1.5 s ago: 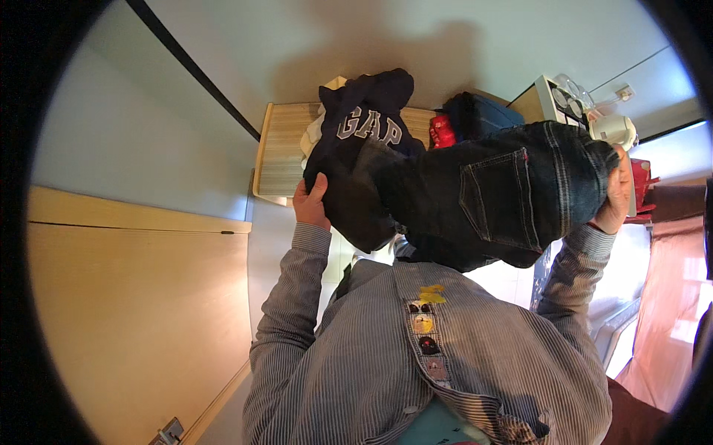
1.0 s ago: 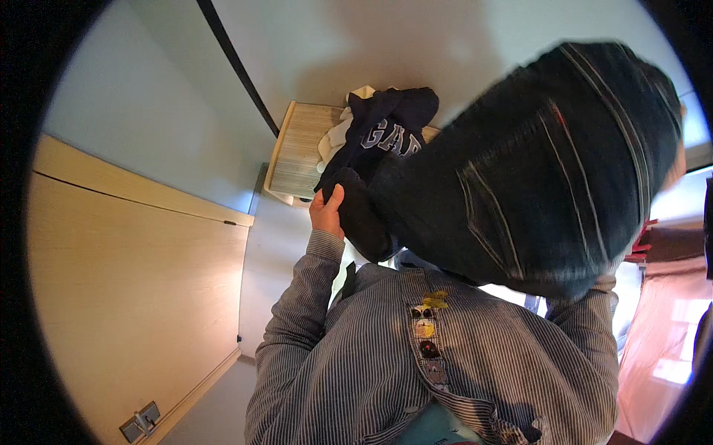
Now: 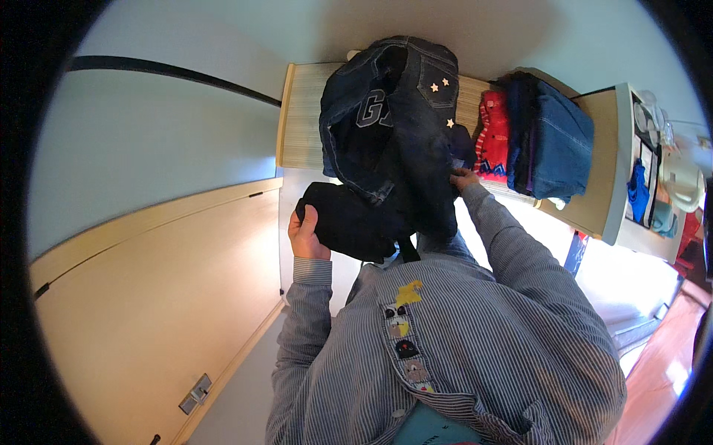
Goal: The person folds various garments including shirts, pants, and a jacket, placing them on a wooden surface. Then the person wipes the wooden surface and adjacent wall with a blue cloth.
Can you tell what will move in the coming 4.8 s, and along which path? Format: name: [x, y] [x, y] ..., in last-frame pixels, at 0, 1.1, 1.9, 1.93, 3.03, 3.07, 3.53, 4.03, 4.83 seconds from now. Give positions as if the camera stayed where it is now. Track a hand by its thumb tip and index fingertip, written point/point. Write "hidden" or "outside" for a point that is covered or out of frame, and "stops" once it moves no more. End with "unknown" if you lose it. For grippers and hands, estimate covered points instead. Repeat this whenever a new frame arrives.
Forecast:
black pants: [348, 222] [314, 296] [378, 127] stops
faded grey jeans: hidden [487, 320] [551, 253] [547, 252] [358, 168] [358, 172] [395, 253] [341, 297] [286, 272]
left hand: [309, 203]/[316, 196] [274, 315]/[282, 276] [480, 260]/[504, 201] [488, 261]/[509, 206] [318, 238]/[322, 204] [311, 238]/[315, 206] [320, 257]/[327, 253] [348, 235]/[352, 229] [338, 287]/[327, 284]
right hand: [448, 178]/[452, 167] [548, 339]/[558, 305] [619, 219]/[601, 210] [617, 213]/[596, 207] [446, 217]/[446, 212] [453, 212]/[452, 208] [441, 273]/[431, 258] [362, 389]/[361, 373] [343, 300]/[336, 254]

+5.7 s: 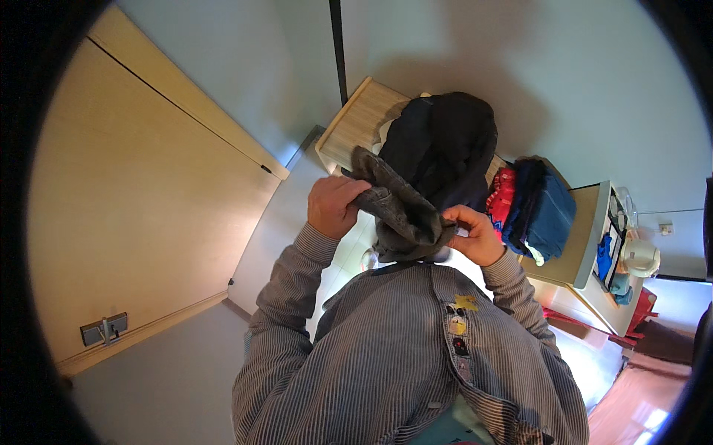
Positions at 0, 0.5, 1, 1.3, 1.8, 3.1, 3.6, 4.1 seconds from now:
faded grey jeans: [401, 211] [424, 225] [421, 217] [434, 194] [486, 142] [498, 127] stops
blue denim dress with white sleeves: [550, 217] [550, 217] [550, 217] [550, 217] [550, 217] [538, 193] [500, 201] [465, 168]
left hand: [356, 196]/[365, 186] [437, 217]/[449, 189] [414, 229]/[420, 206] [405, 207]/[411, 196] [456, 89]/[439, 74] [529, 196]/[524, 196] [547, 194]/[547, 198] [491, 104]/[494, 103]
right hand: [441, 243]/[439, 221] [431, 223]/[433, 205] [440, 239]/[430, 200] [456, 213]/[456, 192] [506, 216]/[504, 210] [516, 233]/[515, 225] [499, 232]/[503, 221] [528, 205]/[534, 193]

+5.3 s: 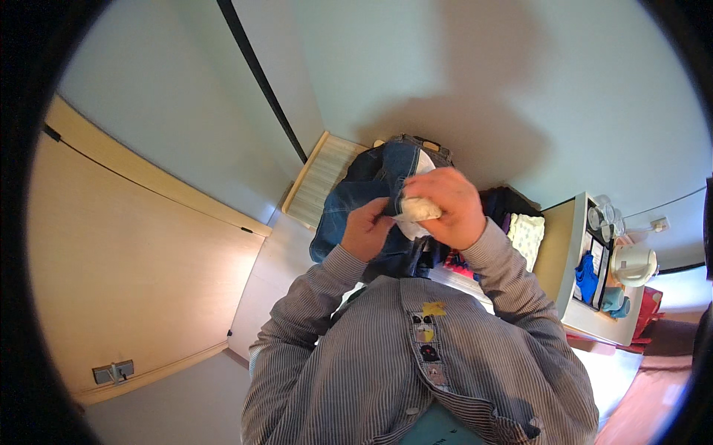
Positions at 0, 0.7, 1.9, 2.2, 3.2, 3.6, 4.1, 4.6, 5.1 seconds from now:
blue denim dress with white sleeves: [379, 206] [406, 208] [311, 235] [409, 189] stops
cream dotted garment: [526, 237] [526, 237] [526, 237] [526, 237] [522, 246] [523, 246] [467, 251] [473, 275] [499, 262]
purple garment: [510, 241] [510, 241] [510, 241] [510, 241] [510, 241] [510, 241] [510, 241] [510, 241] [526, 242]
left hand: [395, 216]/[397, 201] [388, 228]/[390, 217] [206, 247]/[203, 225] [374, 166]/[371, 141] [432, 238]/[434, 227] [445, 252]/[448, 243] [443, 306]/[449, 279] [445, 283]/[445, 272] [474, 270]/[469, 239]
right hand: [424, 208]/[417, 191] [425, 223]/[421, 189] [415, 175]/[413, 186] [465, 146]/[478, 140] [493, 274]/[503, 271] [522, 267]/[519, 269] [453, 285]/[445, 281] [488, 272]/[489, 269] [524, 245]/[525, 248]

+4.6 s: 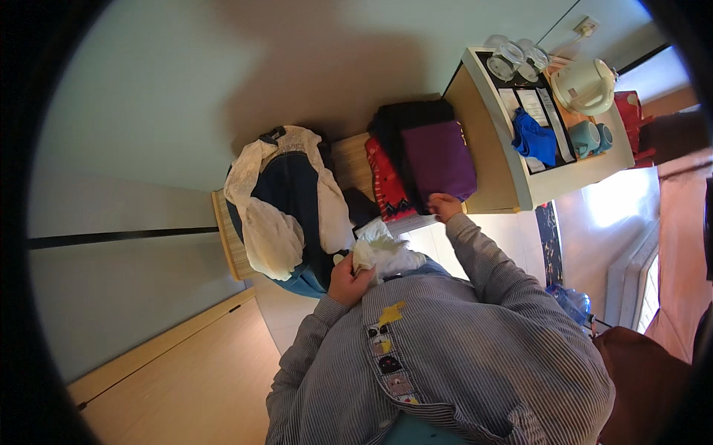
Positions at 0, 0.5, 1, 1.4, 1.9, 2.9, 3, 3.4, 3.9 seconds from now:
cream dotted garment: [381, 254] [396, 224] [373, 268] [347, 316] [269, 377] [260, 220] stops
purple garment: [439, 159] [437, 152] [404, 173] [350, 245] [227, 313] [284, 176] stops
black garment: [392, 133] [392, 133] [392, 133] [392, 133] [392, 133] [426, 151] [431, 150] [420, 252] [406, 160]
left hand: [371, 267]/[368, 254] [390, 235]/[364, 208] [410, 236]/[401, 216] [333, 291]/[333, 277] [159, 401]/[120, 370] [313, 238]/[306, 223] [329, 237]/[324, 223] [384, 190]/[401, 192] [392, 206]/[402, 161]
right hand: [428, 200]/[428, 195] [442, 152]/[446, 152] [401, 228]/[394, 225] [380, 216]/[374, 213] [385, 218]/[379, 212] [447, 144]/[448, 139] [465, 133]/[458, 124] [443, 281]/[402, 279] [503, 140]/[465, 140]

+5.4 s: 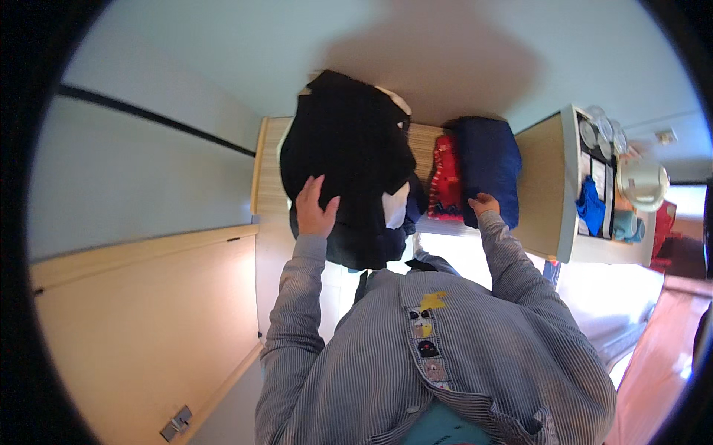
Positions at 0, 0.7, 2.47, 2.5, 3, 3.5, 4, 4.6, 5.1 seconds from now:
blue puffer jacket with grey hood: [488, 167] [489, 166] [334, 192] [333, 190] [354, 182] [356, 171] stops
dark grey garment: hidden hidden [482, 170] [482, 170] [482, 170] [482, 170] [487, 160] [486, 193] [444, 214]
left hand: [335, 198]/[321, 176] [389, 217]/[385, 198] [261, 182]/[245, 170] [255, 180]/[239, 170] [344, 215]/[355, 195] [364, 241]/[368, 219] [430, 236]/[435, 217] [443, 208]/[437, 194] [422, 216]/[413, 220]
right hand: [466, 200]/[476, 193] [491, 207]/[489, 188] [378, 238]/[367, 227] [385, 234]/[375, 223] [377, 214]/[379, 206] [455, 221]/[455, 222] [475, 186]/[474, 186] [526, 197]/[508, 191] [478, 194]/[488, 187]

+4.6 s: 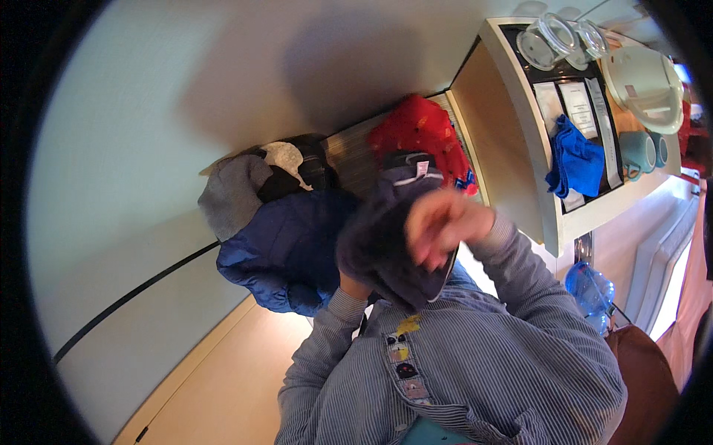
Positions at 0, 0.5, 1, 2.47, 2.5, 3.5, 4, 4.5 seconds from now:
dark grey garment: [396, 239] [375, 262] [355, 274] [250, 260] [250, 260] [250, 260] hidden hidden
red patterned fleece jacket: [423, 133] [423, 133] [395, 174] [317, 421] [313, 427] [416, 369] [223, 318] [257, 275]
left hand: [377, 247]/[370, 229] [353, 275]/[358, 268] [324, 293]/[336, 272] [314, 239]/[343, 228] [312, 241]/[342, 226] [369, 373]/[375, 344] [188, 327]/[181, 308] [282, 268]/[258, 259]
right hand: [435, 243]/[413, 239] [446, 166]/[458, 148] [440, 181]/[436, 166] [402, 411]/[382, 402] [397, 411]/[378, 407] [610, 347]/[633, 284] [217, 201]/[216, 162] [304, 257]/[291, 220]

